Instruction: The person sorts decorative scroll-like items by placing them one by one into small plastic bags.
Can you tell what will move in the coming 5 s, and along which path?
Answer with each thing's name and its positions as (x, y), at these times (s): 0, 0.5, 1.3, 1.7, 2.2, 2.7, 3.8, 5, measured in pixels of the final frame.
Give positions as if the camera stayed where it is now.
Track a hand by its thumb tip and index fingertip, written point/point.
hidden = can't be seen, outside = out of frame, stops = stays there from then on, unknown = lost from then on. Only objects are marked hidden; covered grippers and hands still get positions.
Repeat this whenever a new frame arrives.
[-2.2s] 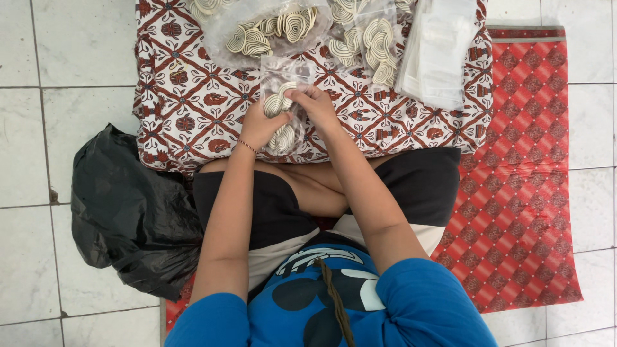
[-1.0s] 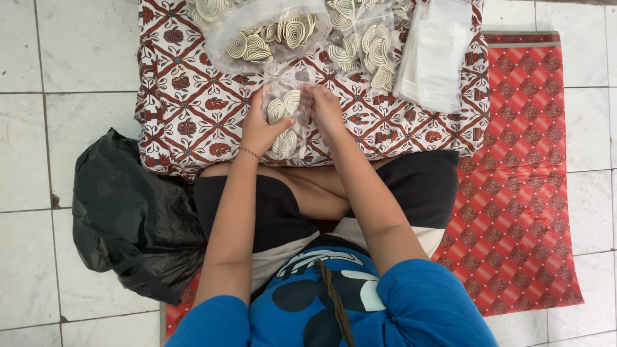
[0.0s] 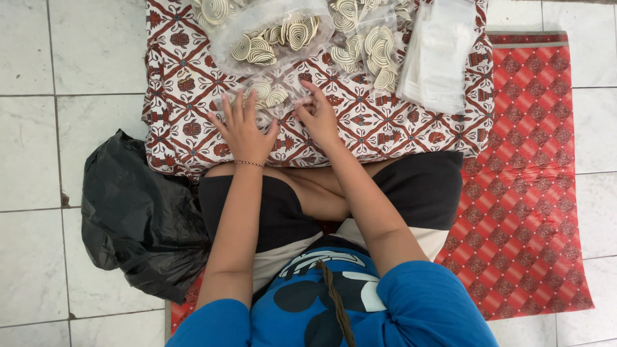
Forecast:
cream spiral-striped piece: hidden hidden hidden (257, 44) (251, 50) (315, 79) (299, 74) (304, 82)
left hand: (275, 119)/(253, 91) (281, 120)/(247, 86) stops
right hand: (298, 109)/(304, 82) (299, 107)/(301, 90) (283, 78)/(284, 74) (246, 40)/(252, 37) (258, 48)/(258, 48) (321, 76)/(324, 77) (301, 72)/(307, 75) (308, 83)/(313, 80)

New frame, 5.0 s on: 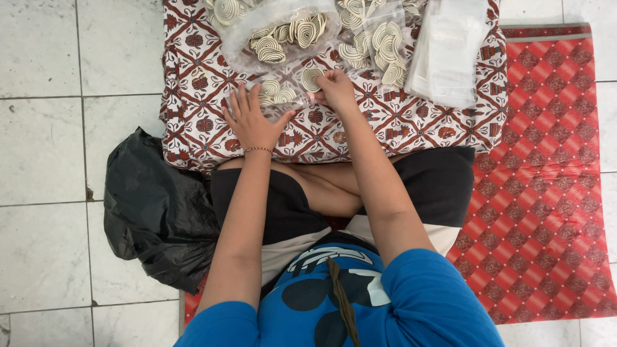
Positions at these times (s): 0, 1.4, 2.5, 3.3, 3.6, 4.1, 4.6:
small clear plastic bag of spiral pieces: (278, 94) (270, 95) (258, 98) (256, 96) (259, 93) (260, 92) (284, 85)
cream spiral-striped piece: (311, 79) (301, 98) (287, 100) (273, 98) (280, 89) (276, 87) hidden
left hand: (291, 114)/(258, 86) (276, 106)/(253, 91) (292, 113)/(275, 93) (289, 112)/(247, 78) (286, 109)/(239, 80) (287, 108)/(244, 81) (299, 118)/(243, 83)
right hand: (315, 80)/(321, 77) (309, 103)/(304, 88) (293, 97)/(293, 92) (287, 102)/(286, 99) (294, 87)/(295, 90) (291, 88)/(291, 94) (309, 67)/(311, 73)

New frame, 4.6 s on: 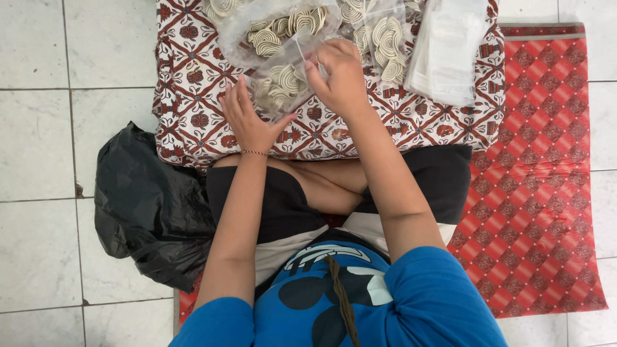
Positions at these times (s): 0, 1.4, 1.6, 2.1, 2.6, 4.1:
small clear plastic bag of spiral pieces: (282, 81) (260, 105) (256, 102) (257, 100) (257, 100) (258, 105)
left hand: (297, 114)/(240, 78) (271, 109)/(258, 96) (260, 109)/(254, 100) (261, 110)/(253, 101) (259, 106)/(257, 93) (261, 106)/(263, 92)
right hand: (310, 62)/(311, 69) (302, 105)/(301, 105) (307, 153)/(309, 154) (345, 174)/(353, 173) (336, 178)/(346, 176) (328, 184)/(333, 184)

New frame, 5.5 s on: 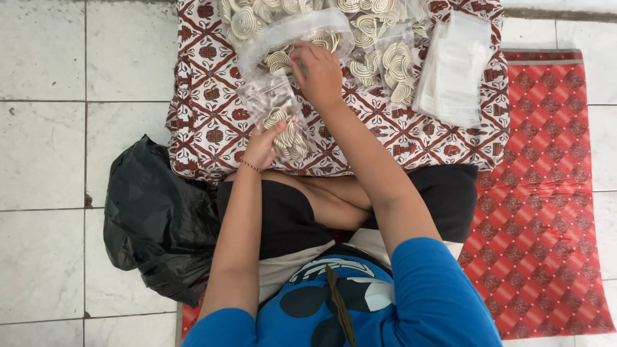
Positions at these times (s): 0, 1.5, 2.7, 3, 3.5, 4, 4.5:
small clear plastic bag of spiral pieces: (279, 120) (292, 129) (300, 132) stops
cream spiral-striped piece: hidden (289, 75) (295, 114) (294, 114) (290, 116) (309, 115) (308, 121)
left hand: (285, 123)/(268, 112) (300, 128)/(287, 114) (307, 135)/(305, 119) (306, 134)/(301, 115) (306, 133)/(301, 116) (305, 132)/(301, 119) (307, 135)/(303, 121)
right hand: (290, 61)/(293, 60) (283, 87)/(287, 83) (300, 99)/(311, 89) (298, 100)/(302, 95) (294, 101)/(302, 106) (309, 94)/(312, 102) (310, 107)/(306, 107)

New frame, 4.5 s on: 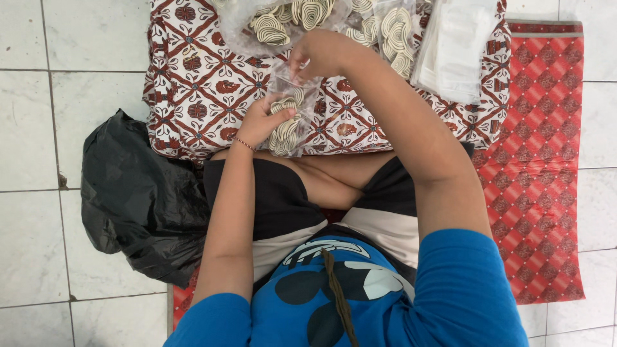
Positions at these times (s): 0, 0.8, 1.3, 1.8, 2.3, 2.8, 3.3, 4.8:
small clear plastic bag of spiral pieces: (289, 110) (286, 111) (284, 99) (281, 99) (282, 108) (299, 111) (309, 77) (267, 97)
left hand: (294, 112)/(290, 96) (295, 114)/(292, 98) (277, 103)/(280, 89) (276, 101)/(278, 85) (284, 105)/(280, 90) (291, 105)/(288, 92) (305, 111)/(276, 74) (302, 107)/(266, 70)
right hand: (297, 81)/(294, 80) (287, 80)/(312, 87) (288, 53)/(290, 57) (292, 81)/(290, 71) (290, 98)/(289, 91) (301, 91)/(301, 82) (330, 68)/(331, 66) (302, 97)/(299, 84)

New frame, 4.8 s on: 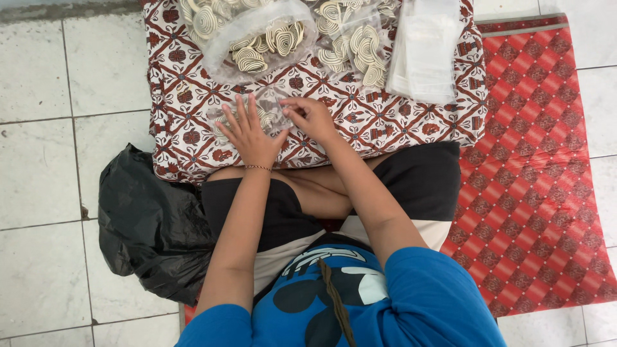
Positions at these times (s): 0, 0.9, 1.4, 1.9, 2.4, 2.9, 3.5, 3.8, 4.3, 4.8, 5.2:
cream spiral-striped piece: hidden hidden hidden hidden (266, 52) (298, 86) (288, 101) (275, 102) (267, 106) stops
right hand: (284, 113)/(281, 103) (292, 106)/(286, 99) (285, 91)/(282, 82) (251, 51)/(245, 46) (258, 43)/(253, 41) (302, 82)/(296, 80) (290, 99)/(293, 93) (283, 98)/(288, 93) (279, 96)/(281, 105) (280, 103)/(277, 98) (281, 112)/(281, 105)

